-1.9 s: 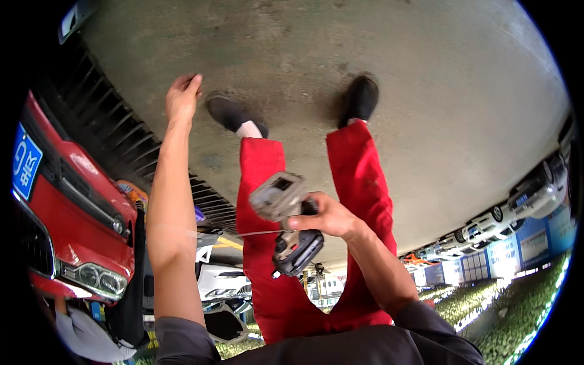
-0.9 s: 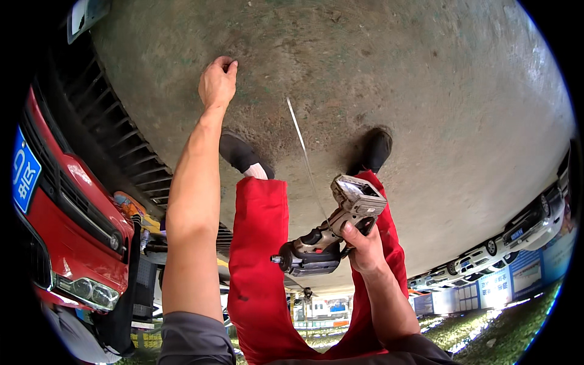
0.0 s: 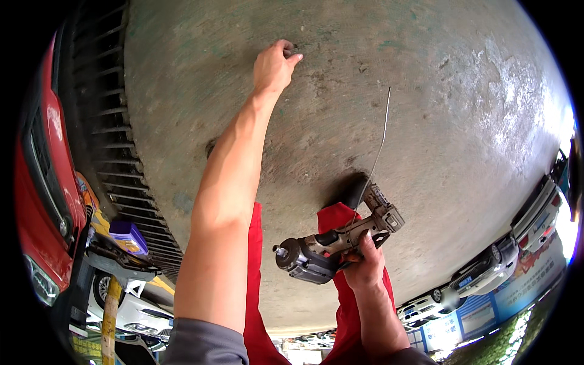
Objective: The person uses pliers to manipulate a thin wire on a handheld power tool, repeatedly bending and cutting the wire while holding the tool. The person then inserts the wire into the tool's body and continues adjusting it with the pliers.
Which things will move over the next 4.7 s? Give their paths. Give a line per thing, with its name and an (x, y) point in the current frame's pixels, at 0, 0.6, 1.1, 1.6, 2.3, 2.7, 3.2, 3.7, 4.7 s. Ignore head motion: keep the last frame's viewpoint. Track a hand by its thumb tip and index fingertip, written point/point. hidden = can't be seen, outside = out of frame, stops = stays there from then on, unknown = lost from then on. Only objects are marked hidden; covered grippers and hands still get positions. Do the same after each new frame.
grey and beige cordless impact wrench: (339, 239) (350, 241) (367, 219) (297, 208) (283, 237) (271, 250) (275, 242) (285, 242) (284, 244)
orange-handled pliers: hidden hidden (390, 233) (314, 211) (297, 232) (309, 200) (292, 227) (293, 227) (290, 236)
thin metal wire: (382, 146) (366, 133) (368, 136) (253, 172) (231, 238) (233, 252) (228, 241) (230, 234) (242, 232)
left hand: (299, 56)/(288, 49) (280, 56)/(271, 55) (213, 194)/(208, 193) (236, 205)/(237, 197) (265, 242)/(287, 223) (253, 260)/(280, 238) (259, 247)/(280, 235) (271, 249)/(288, 237) (276, 259)/(289, 234)
right hand: (366, 233)/(352, 229) (384, 227)/(370, 216) (391, 210)/(382, 205) (296, 194)/(301, 192) (272, 225)/(282, 221) (301, 186)/(300, 185) (286, 245)/(281, 218) (285, 245)/(283, 222) (286, 250)/(278, 233)

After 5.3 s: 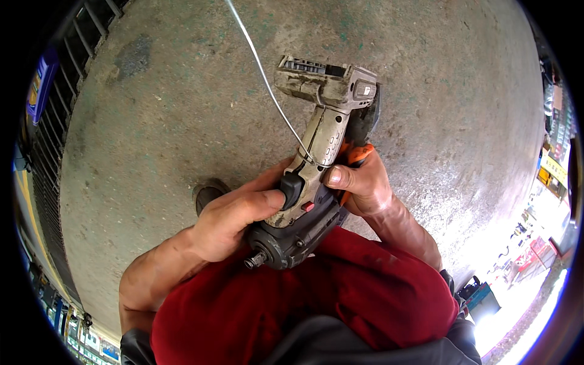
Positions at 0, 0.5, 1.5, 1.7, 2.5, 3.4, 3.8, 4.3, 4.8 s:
grey and beige cordless impact wrench: (308, 166) (282, 175) (267, 167) (267, 166) (266, 167) (271, 177) (269, 173) (261, 168) (264, 176)
orange-handled pliers: (360, 141) (333, 145) (337, 157) (334, 156) (327, 161) (331, 169) (324, 194) (333, 192) (332, 168)
thin metal wire: (265, 80) (313, 58) (324, 56) (325, 63) (355, 69) (377, 126) (344, 150) (312, 185) (330, 184)
left hand: (280, 192)/(305, 166) (253, 194)/(290, 174) (240, 149)/(275, 167) (240, 151)/(271, 170) (247, 155)/(269, 168) (264, 165)/(274, 168) (269, 179)/(259, 167) (259, 168)/(258, 161) (260, 159)/(267, 170)
right hand: (331, 174)/(310, 130) (298, 172)/(299, 155) (339, 177)/(334, 129) (344, 173)/(335, 124) (341, 173)/(331, 124) (348, 174)/(340, 146) (328, 217)/(336, 206) (344, 217)/(339, 201) (352, 168)/(346, 134)

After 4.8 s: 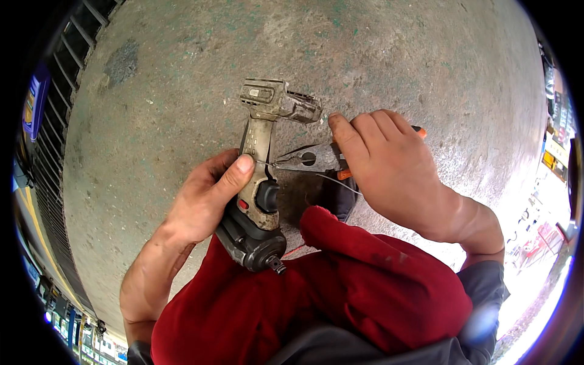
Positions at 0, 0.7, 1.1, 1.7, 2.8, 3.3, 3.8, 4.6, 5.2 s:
grey and beige cordless impact wrench: (257, 173) (261, 172) (269, 173) (250, 170) (246, 174) (267, 183) (240, 165) (281, 146) (265, 155)
orange-handled pliers: (330, 160) (329, 178) (338, 198) (333, 167) (316, 173) (315, 178) (362, 140) (363, 125) (363, 125)
thin metal wire: (328, 178) (321, 194) (351, 210) (351, 177) (333, 142) (344, 163) (353, 117) (362, 58) (362, 58)
left hand: (250, 155)/(261, 166) (257, 166)/(260, 169) (264, 171)/(267, 166) (236, 148)/(251, 166) (228, 151)/(256, 167) (253, 163)/(276, 172) (214, 142)/(257, 148) (177, 134)/(254, 124) (207, 190)/(208, 121)
right hand: (352, 159)/(343, 122) (340, 192)/(338, 175) (348, 223)/(331, 234) (335, 187)/(328, 168) (310, 190)/(321, 183) (308, 190)/(319, 179) (353, 148)/(362, 139) (330, 151)/(310, 108) (363, 157)/(356, 79)

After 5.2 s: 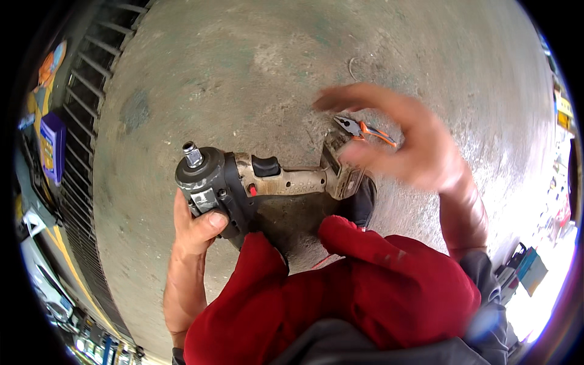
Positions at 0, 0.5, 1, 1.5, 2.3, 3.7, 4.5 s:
grey and beige cordless impact wrench: (269, 179) (266, 184) (270, 190) (262, 185) (271, 197) (277, 224) (265, 243)
left hand: (222, 215)/(219, 156) (238, 205)/(239, 165) (257, 218)/(249, 172) (240, 210)/(237, 168) (250, 226)/(242, 179) (253, 259)/(235, 191) (220, 275)/(234, 192)
right hand: (348, 168)/(331, 98) (302, 208)/(298, 166) (304, 205)/(304, 176) (298, 212)/(299, 170) (298, 188)/(298, 177) (310, 247)/(323, 222) (298, 273)/(326, 249)

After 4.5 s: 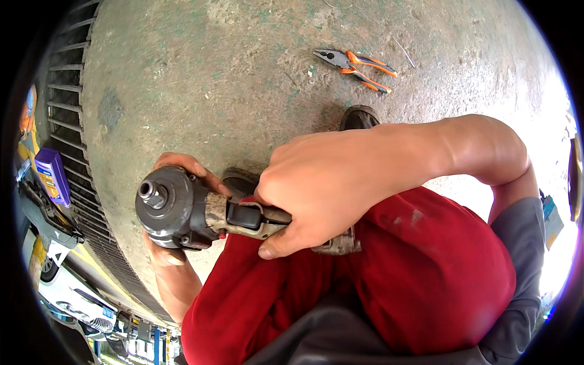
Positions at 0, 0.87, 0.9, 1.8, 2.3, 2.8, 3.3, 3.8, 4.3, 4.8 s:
grey and beige cordless impact wrench: (233, 217) (223, 129) (225, 118) (178, 127) (155, 87) (132, 22) (127, 34) (136, 57) (96, 108) (39, 149)
left hand: (182, 266)/(195, 164) (186, 174)/(242, 149) (187, 166)/(242, 149) (164, 149)/(188, 121) (125, 100)/(186, 93) (97, 35)/(157, 36) (96, 42)/(150, 63) (101, 58)/(153, 100) (89, 82)/(146, 126) (40, 106)/(102, 134)
right hand: (279, 248)/(315, 212) (219, 180)/(265, 161) (221, 171)/(270, 153) (188, 171)/(238, 135) (166, 158)/(192, 111) (144, 108)/(160, 64) (129, 68)/(131, 24) unknown

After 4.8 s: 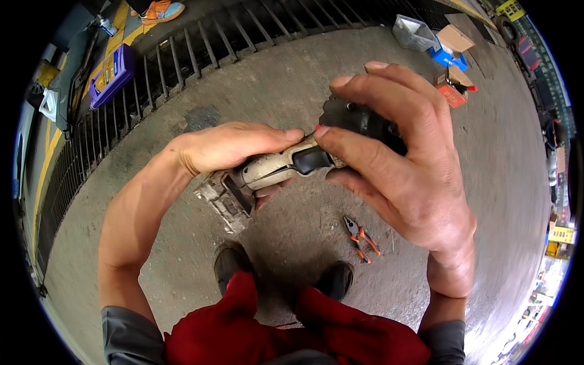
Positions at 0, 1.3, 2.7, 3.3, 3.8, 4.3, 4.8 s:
grey and beige cordless impact wrench: (299, 157) (310, 160) (314, 155) (315, 143) (320, 121) (323, 131) (324, 130)
left hand: (298, 132)/(284, 177) (319, 132)/(310, 167) (314, 135)/(305, 164) (305, 122)/(304, 159) (292, 106)/(302, 152) (302, 117)/(310, 156) (304, 119)/(318, 152)
right hand: (351, 177)/(332, 137) (358, 173)/(342, 147) (362, 164)/(348, 149) (365, 151)/(348, 114) (350, 136)/(327, 113) (346, 142)/(317, 114) (334, 142)/(317, 117)

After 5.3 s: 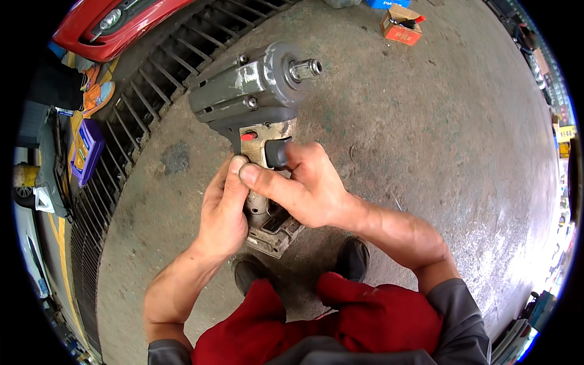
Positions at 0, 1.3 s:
grey and beige cordless impact wrench: (258, 148) (243, 161)
left hand: (232, 161)/(263, 158) (257, 187)/(249, 177)
right hand: (246, 174)/(255, 171) (367, 168)/(364, 167)

